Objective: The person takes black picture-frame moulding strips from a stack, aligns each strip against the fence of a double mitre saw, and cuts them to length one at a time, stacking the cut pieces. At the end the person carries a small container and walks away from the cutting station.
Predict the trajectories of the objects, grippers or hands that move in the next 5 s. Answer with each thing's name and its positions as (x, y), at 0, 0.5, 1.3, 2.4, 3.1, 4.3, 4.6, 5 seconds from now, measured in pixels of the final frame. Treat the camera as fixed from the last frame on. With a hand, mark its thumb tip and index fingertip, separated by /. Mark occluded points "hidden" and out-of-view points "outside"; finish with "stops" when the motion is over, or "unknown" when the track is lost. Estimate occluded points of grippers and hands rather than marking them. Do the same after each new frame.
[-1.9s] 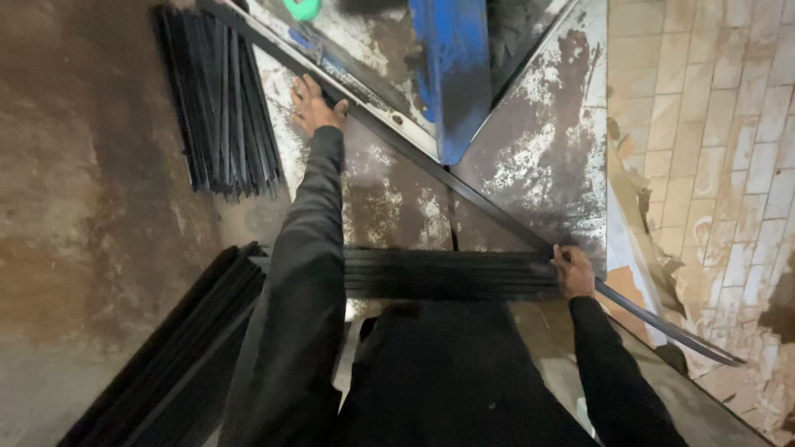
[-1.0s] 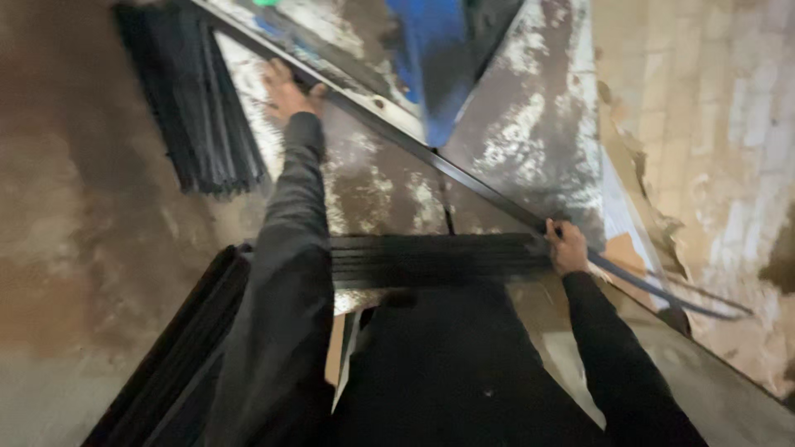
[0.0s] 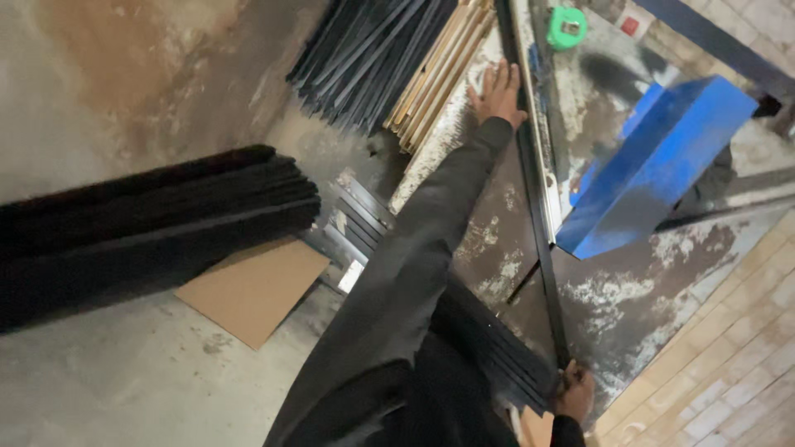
long black moulding strip: (542, 242) (541, 221) (524, 261) (529, 425) outside (500, 305) (495, 309) (494, 298)
mitred black moulding piece: hidden hidden hidden (464, 116) (379, 301) (406, 301) stops
left hand: (528, 115)/(517, 52) (527, 92)/(518, 31) (510, 187)/(505, 132) (467, 187)/(479, 153) (399, 385)/(408, 374) (474, 165)/(466, 120) (473, 152)/(471, 109) (473, 147)/(466, 97)
right hand: (561, 363)/(564, 351) (555, 349)/(562, 342) (533, 342)/(543, 330) (514, 380)/(532, 369) outside (519, 411)/(535, 395) (505, 405)/(518, 389) (515, 391)/(520, 384)

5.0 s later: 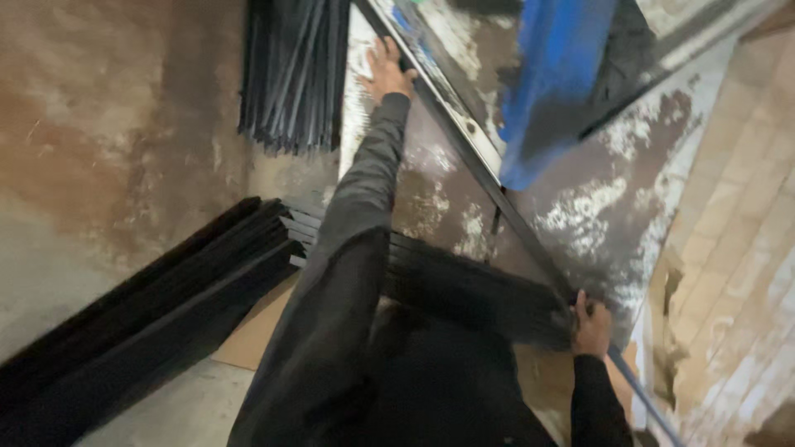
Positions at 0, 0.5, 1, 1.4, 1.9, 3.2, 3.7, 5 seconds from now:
long black moulding strip: (507, 211) (489, 194) (495, 203) (529, 245) (599, 364) outside (526, 317) (512, 289)
mitred black moulding piece: hidden hidden hidden hidden (411, 86) (388, 262) stops
left hand: (418, 70)/(387, 21) (406, 52)/(370, 7) (427, 69)/(390, 26) (448, 120)/(423, 73) (445, 143)/(420, 92) (498, 439)/(489, 404) (408, 176)/(375, 138) (432, 168)/(410, 124)
right hand: (573, 297)/(575, 288) (562, 285)/(564, 283) (559, 278)/(570, 285) (557, 288)/(558, 283) (549, 306)/(556, 291) (537, 445)/(557, 429) (591, 386)/(595, 369) (540, 337)/(543, 320)

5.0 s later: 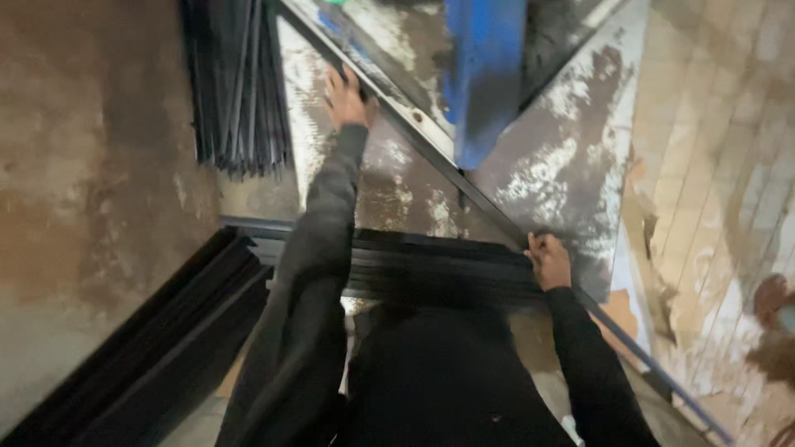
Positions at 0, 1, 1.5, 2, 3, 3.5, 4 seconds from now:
long black moulding strip: (484, 205) (595, 340) (568, 417) outside outside outside outside
mitred black moulding piece: hidden (362, 120) (356, 279) (400, 301) stops
left hand: (380, 97)/(345, 51) (394, 174)/(370, 133) (398, 319)/(403, 304) outside outside outside outside
right hand: (524, 251)/(524, 233) (540, 284)/(543, 267) (560, 408)/(574, 396) outside (490, 442)/(486, 426) outside/(419, 434) outside/(396, 431)

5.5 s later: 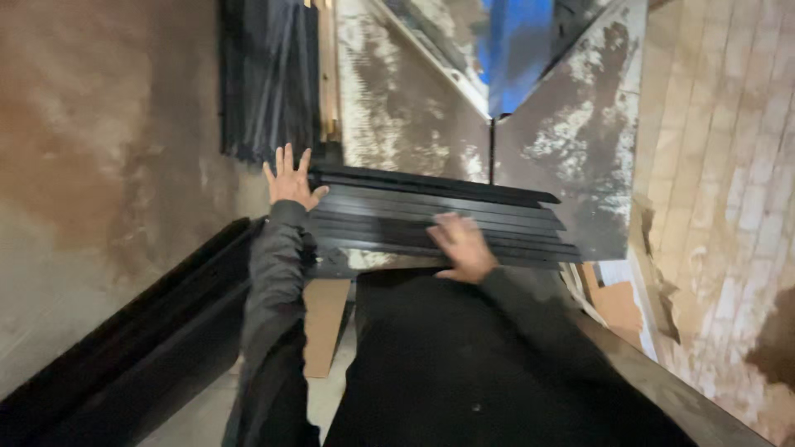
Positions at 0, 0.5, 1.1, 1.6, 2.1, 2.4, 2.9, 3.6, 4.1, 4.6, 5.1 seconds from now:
mitred black moulding piece: (432, 179) (425, 187) (459, 196) (468, 188) (466, 180) (475, 177) (497, 181) (569, 94) (568, 77) (563, 77) (574, 65)
left hand: (329, 187)/(308, 146) (417, 202)/(416, 183) (449, 202)/(452, 182) (472, 183)/(473, 168) (462, 185)/(460, 163) (465, 185)/(462, 166) (502, 185)/(506, 174) (465, 192)/(452, 170) (480, 179)/(467, 169) (474, 173)/(470, 166) (492, 142)/(488, 140)
right hand: (442, 275)/(435, 229) (436, 251)/(437, 207) (463, 253)/(469, 203) (472, 238)/(487, 190) (478, 219)/(490, 187) (484, 209)/(497, 183) (524, 180)/(533, 173) (579, 76)/(609, 60) (569, 70)/(605, 44) (573, 52)/(604, 21) (592, 26)/outside

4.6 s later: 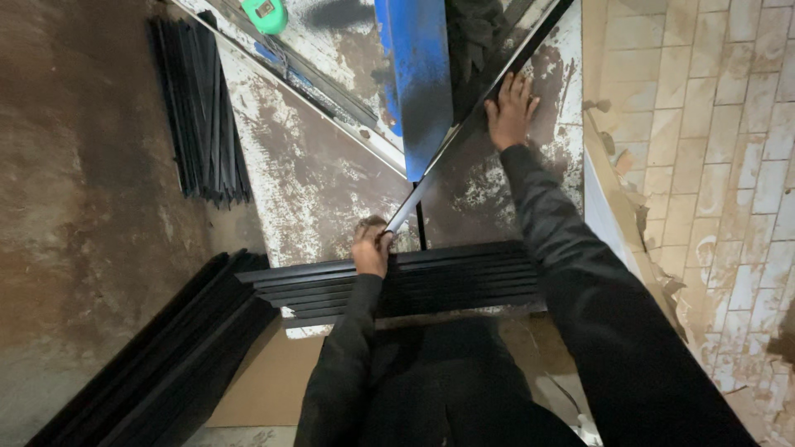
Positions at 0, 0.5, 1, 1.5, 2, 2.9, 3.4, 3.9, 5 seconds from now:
mitred black moulding piece: (385, 262) (385, 262) (385, 262) (385, 262) (385, 262) (385, 262) (385, 262) (385, 262) (414, 328)
mitred black moulding piece: (475, 118) (486, 104) (485, 107) (482, 109) (488, 108) (495, 98) (504, 131) (538, 206) (516, 283)
left hand: (389, 234)/(383, 227) (404, 200)/(399, 198) (406, 200)/(403, 198) (407, 199)/(403, 197) (412, 199)/(410, 198) (310, 224)/(256, 216) (347, 276)/(334, 253) (344, 273)/(305, 248) (281, 408)/(281, 389)
right hand: (480, 91)/(510, 52) (497, 59)/(535, 9) (494, 66)/(536, 8) (492, 69)/(534, 2) (450, 151)/(492, 80) (448, 154)/(493, 82) (455, 194)/(492, 128) (473, 264)/(491, 230) (482, 305)/(467, 296)

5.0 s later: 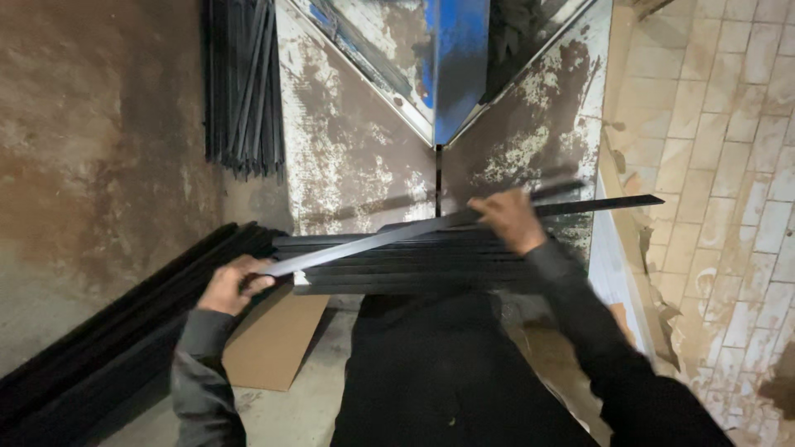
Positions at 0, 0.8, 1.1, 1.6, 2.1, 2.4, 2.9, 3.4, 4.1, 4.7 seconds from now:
mitred black moulding piece: (410, 248) (410, 248) (410, 248) (410, 248) (410, 248) (410, 248) (410, 248) (410, 248) (394, 289) (504, 142)
mitred black moulding piece: (416, 230) (508, 95) (507, 98) (508, 102) (513, 92) (519, 87) (529, 147) (514, 268) stops
left hand: (274, 282)/(277, 267) (420, 169)/(414, 167) (430, 161)/(426, 160) (432, 166)/(430, 164) (340, 200)/(315, 179) (343, 198)/(319, 180) (363, 271)/(344, 249) (307, 248)/(295, 222) (275, 334)/(279, 313) (421, 228)/(415, 221)
right hand: (486, 218)/(472, 204) (529, 30)/outside (539, 17)/outside (468, 126)/(512, 75) (470, 129)/(515, 77) (469, 126)/(515, 73) (485, 196)/(503, 160) (457, 272)/(455, 259) (468, 280)/(457, 269) (515, 114)/(546, 84)

